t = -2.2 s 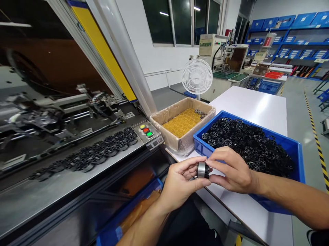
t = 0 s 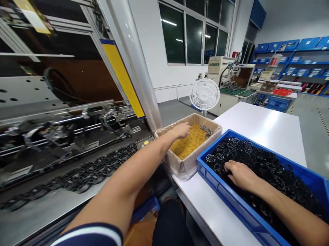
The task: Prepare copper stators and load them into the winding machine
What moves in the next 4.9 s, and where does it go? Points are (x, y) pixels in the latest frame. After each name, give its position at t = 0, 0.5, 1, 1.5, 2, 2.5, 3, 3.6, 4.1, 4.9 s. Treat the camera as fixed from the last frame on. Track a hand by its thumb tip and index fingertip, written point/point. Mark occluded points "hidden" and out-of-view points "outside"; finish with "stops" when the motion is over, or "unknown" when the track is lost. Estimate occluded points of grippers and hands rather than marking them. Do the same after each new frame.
silver metal stator core: hidden hidden (203, 128) (208, 213) (209, 224) (210, 223) (195, 194) (201, 211) (195, 211) (205, 217)
black plastic stator end cap: hidden hidden (223, 168) (216, 222) (216, 229) (217, 227) (196, 200) (196, 212) hidden hidden
black plastic stator end cap: hidden hidden hidden hidden hidden hidden hidden hidden (219, 169) (211, 222)
left hand: (192, 134)/(191, 130) (203, 132)/(202, 129) (204, 132)/(203, 126) (220, 244)/(216, 196) outside/(216, 206) outside/(217, 206) (194, 203)/(197, 183) (205, 223)/(208, 197) (207, 231)/(202, 194) (216, 238)/(213, 196)
right hand: (233, 175)/(226, 174) (232, 179)/(227, 181) (224, 173)/(220, 172) (220, 227)/(217, 216) (218, 241)/(215, 223) (217, 242)/(214, 224) (228, 165)/(226, 163) (216, 173)/(215, 171) (224, 177)/(220, 174) (215, 230)/(207, 219)

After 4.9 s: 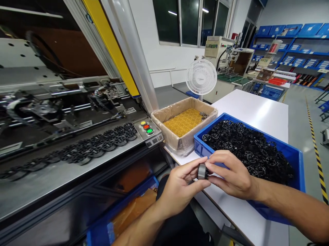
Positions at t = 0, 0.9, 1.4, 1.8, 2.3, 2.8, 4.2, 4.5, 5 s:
silver metal stator core: hidden hidden hidden hidden (195, 128) (197, 166) (203, 171) (194, 158) (194, 167)
black plastic stator end cap: hidden hidden hidden hidden (214, 140) (209, 169) (207, 174) (195, 161) (189, 168)
left hand: (211, 184)/(209, 158) (59, 169)/(63, 160) (194, 119)/(193, 115) (202, 124)/(201, 121) (195, 132)/(196, 121) (202, 178)/(201, 155) (212, 185)/(211, 161) (193, 160)/(197, 150) (195, 176)/(197, 157)
right hand: (210, 179)/(204, 168) (226, 154)/(222, 151) (229, 152)/(226, 153) (230, 152)/(225, 152) (218, 145)/(213, 145) (213, 173)/(209, 162) (209, 180)/(205, 168) (227, 132)/(227, 126) (219, 144)/(220, 142)

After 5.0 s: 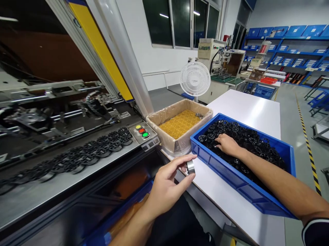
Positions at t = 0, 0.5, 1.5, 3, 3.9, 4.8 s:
silver metal stator core: (190, 167) (194, 170) (198, 172) (200, 177) hidden hidden
black plastic stator end cap: hidden (204, 170) (203, 173) (205, 178) hidden hidden
left hand: (192, 175)/(193, 157) (205, 187)/(200, 160) (214, 193)/(202, 165) (214, 192)/(209, 166) (34, 189)/(32, 182) (200, 118)/(200, 115)
right hand: (216, 143)/(216, 141) (210, 168)/(204, 165) (208, 178)/(202, 169) (207, 186)/(201, 167) (211, 153)/(209, 143) (217, 152)/(210, 151)

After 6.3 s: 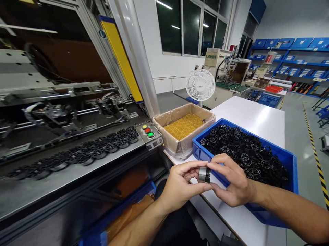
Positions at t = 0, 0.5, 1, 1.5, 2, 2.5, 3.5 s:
silver metal stator core: (203, 174) (196, 178) (192, 163) (188, 167) (202, 171) (201, 170) (202, 173)
black plastic stator end cap: (208, 176) (201, 181) (191, 166) (184, 168) (198, 171) (197, 170) (198, 173)
left hand: (213, 191)/(209, 165) (204, 193)/(201, 166) (191, 164)/(192, 156) (191, 175)/(194, 159) (211, 187)/(208, 160) (209, 185)/(208, 160) (212, 189)/(210, 163)
right hand: (214, 182)/(207, 167) (204, 190)/(201, 176) (227, 145)/(229, 143) (225, 149)/(225, 148) (211, 169)/(205, 165) (209, 176)/(205, 164) (210, 182)/(207, 168)

